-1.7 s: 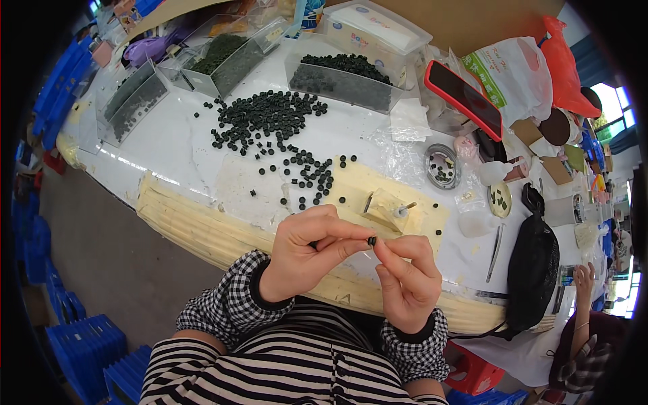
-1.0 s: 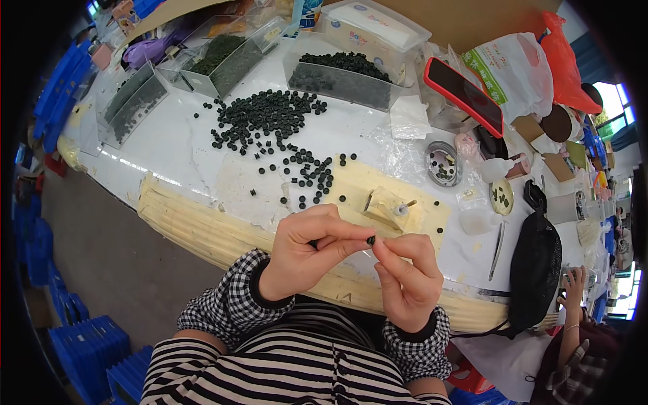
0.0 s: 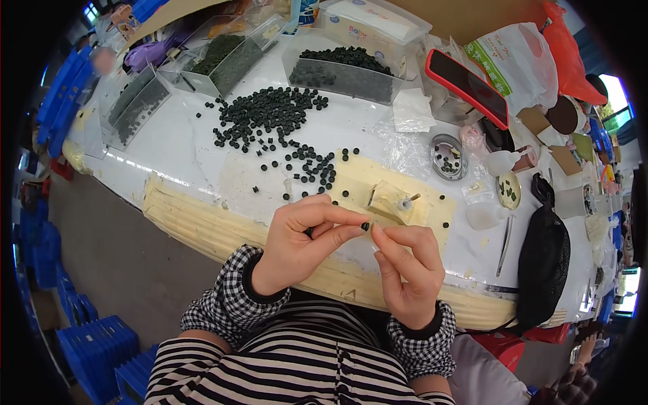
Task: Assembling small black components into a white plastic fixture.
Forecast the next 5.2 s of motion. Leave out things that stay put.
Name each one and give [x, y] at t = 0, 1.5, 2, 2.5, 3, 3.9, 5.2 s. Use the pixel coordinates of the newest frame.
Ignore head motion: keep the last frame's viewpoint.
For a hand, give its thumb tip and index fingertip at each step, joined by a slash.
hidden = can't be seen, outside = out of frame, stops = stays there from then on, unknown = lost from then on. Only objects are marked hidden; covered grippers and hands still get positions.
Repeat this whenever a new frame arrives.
small black ring component: [366, 226] [367, 234] [368, 232] [368, 235] [319, 194] hidden hidden
handful of small black components: [309, 232] hidden [311, 235] hidden hidden [325, 238] [215, 219]
left hand: [354, 234]/[362, 217] [358, 242]/[366, 225] [358, 238]/[365, 221] [356, 242]/[368, 223] [310, 203]/[317, 188] [333, 201]/[360, 206] [213, 188]/[231, 182]
right hand: [377, 253]/[377, 227] [372, 259]/[370, 235] [372, 257]/[371, 233] [372, 261]/[370, 237] [385, 254]/[387, 228] [403, 247]/[408, 221] [263, 266]/[278, 199]

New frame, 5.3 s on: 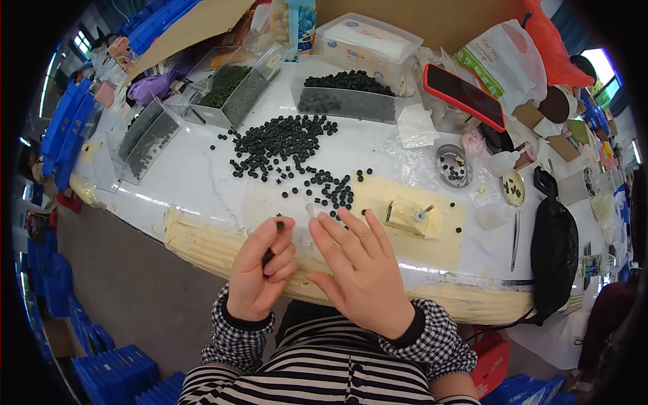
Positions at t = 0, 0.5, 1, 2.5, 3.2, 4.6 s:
small black ring component: [279, 225] [383, 247] [392, 242] [390, 237] [388, 237] [394, 241]
handful of small black components: [267, 257] hidden hidden hidden hidden [341, 255]
thin wooden applicator stick: [428, 209] [428, 209] [428, 209] [421, 230] [427, 220] [427, 220]
left hand: [268, 222]/[289, 220] [371, 239]/[388, 250] [382, 243]/[397, 241] [379, 240]/[392, 233] [382, 244]/[387, 226] [385, 249]/[389, 232]
right hand: [315, 278]/[319, 225] [392, 254]/[395, 239] [436, 234]/[445, 214] [443, 223]/[438, 219] [434, 227]/[442, 206] [398, 266]/[398, 238]

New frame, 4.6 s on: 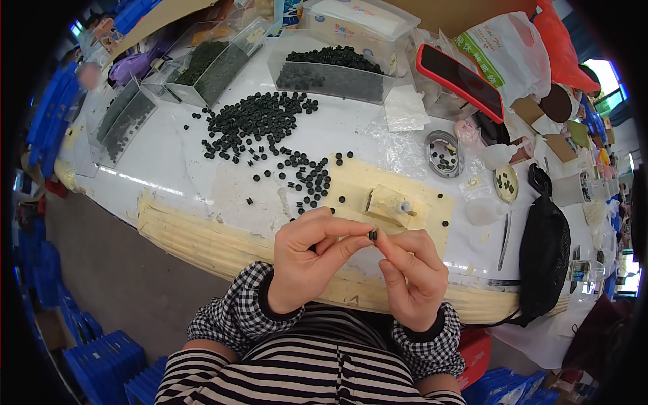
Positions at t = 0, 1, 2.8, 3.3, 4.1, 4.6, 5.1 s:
left hand: [362, 243]/[367, 224] [364, 243]/[371, 224] [363, 242]/[369, 226] [363, 243]/[370, 225] [364, 246]/[369, 228] [309, 207]/[314, 187] [306, 209]/[355, 209]

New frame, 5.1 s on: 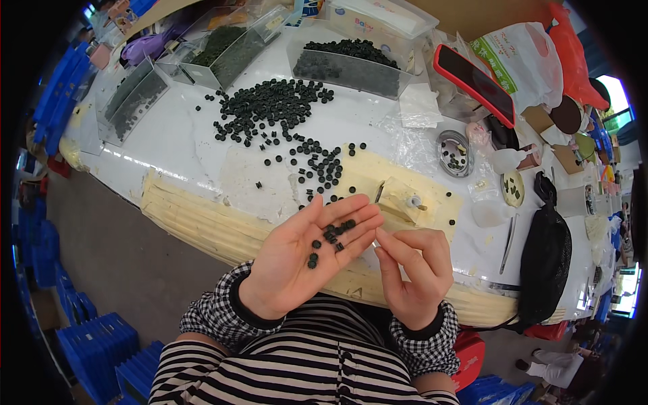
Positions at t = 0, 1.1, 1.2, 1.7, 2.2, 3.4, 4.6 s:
small black ring component: hidden [373, 228] [374, 224] [369, 226] [374, 228] [375, 219] [389, 224]
handful of small black components: [330, 238] [326, 261] [329, 258] [347, 243] hidden [334, 222] [330, 235]
thin wooden applicator stick: [420, 207] [420, 207] [420, 207] [430, 228] [399, 228] [425, 204] [425, 204]
left hand: [315, 196]/[365, 200] [359, 227]/[378, 215] [358, 222]/[377, 212] [360, 209]/[375, 233] [364, 211]/[379, 232] [368, 217]/[380, 212] [379, 232]/[384, 213]
right hand: [382, 249]/[383, 229] [423, 230]/[429, 210] [429, 220]/[436, 203] [435, 227]/[443, 220] [407, 230]/[413, 226] [410, 237]/[421, 214] unknown

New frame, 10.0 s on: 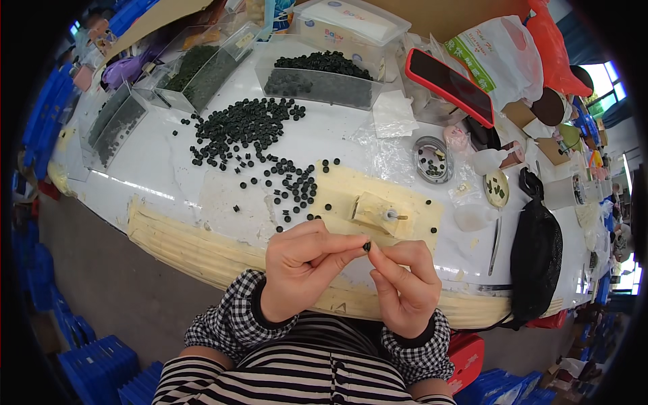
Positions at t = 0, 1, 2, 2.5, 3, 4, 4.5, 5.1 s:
handful of small black components: [306, 259] [307, 261] [308, 262] [306, 261] [306, 261] [263, 228] [304, 251] hidden
left hand: [354, 252]/[364, 235] [356, 253]/[363, 238] [357, 256]/[364, 239] [356, 254]/[364, 237] [356, 255]/[364, 238] [291, 215]/[298, 200] [299, 217]/[323, 221] [332, 238]/[352, 229]

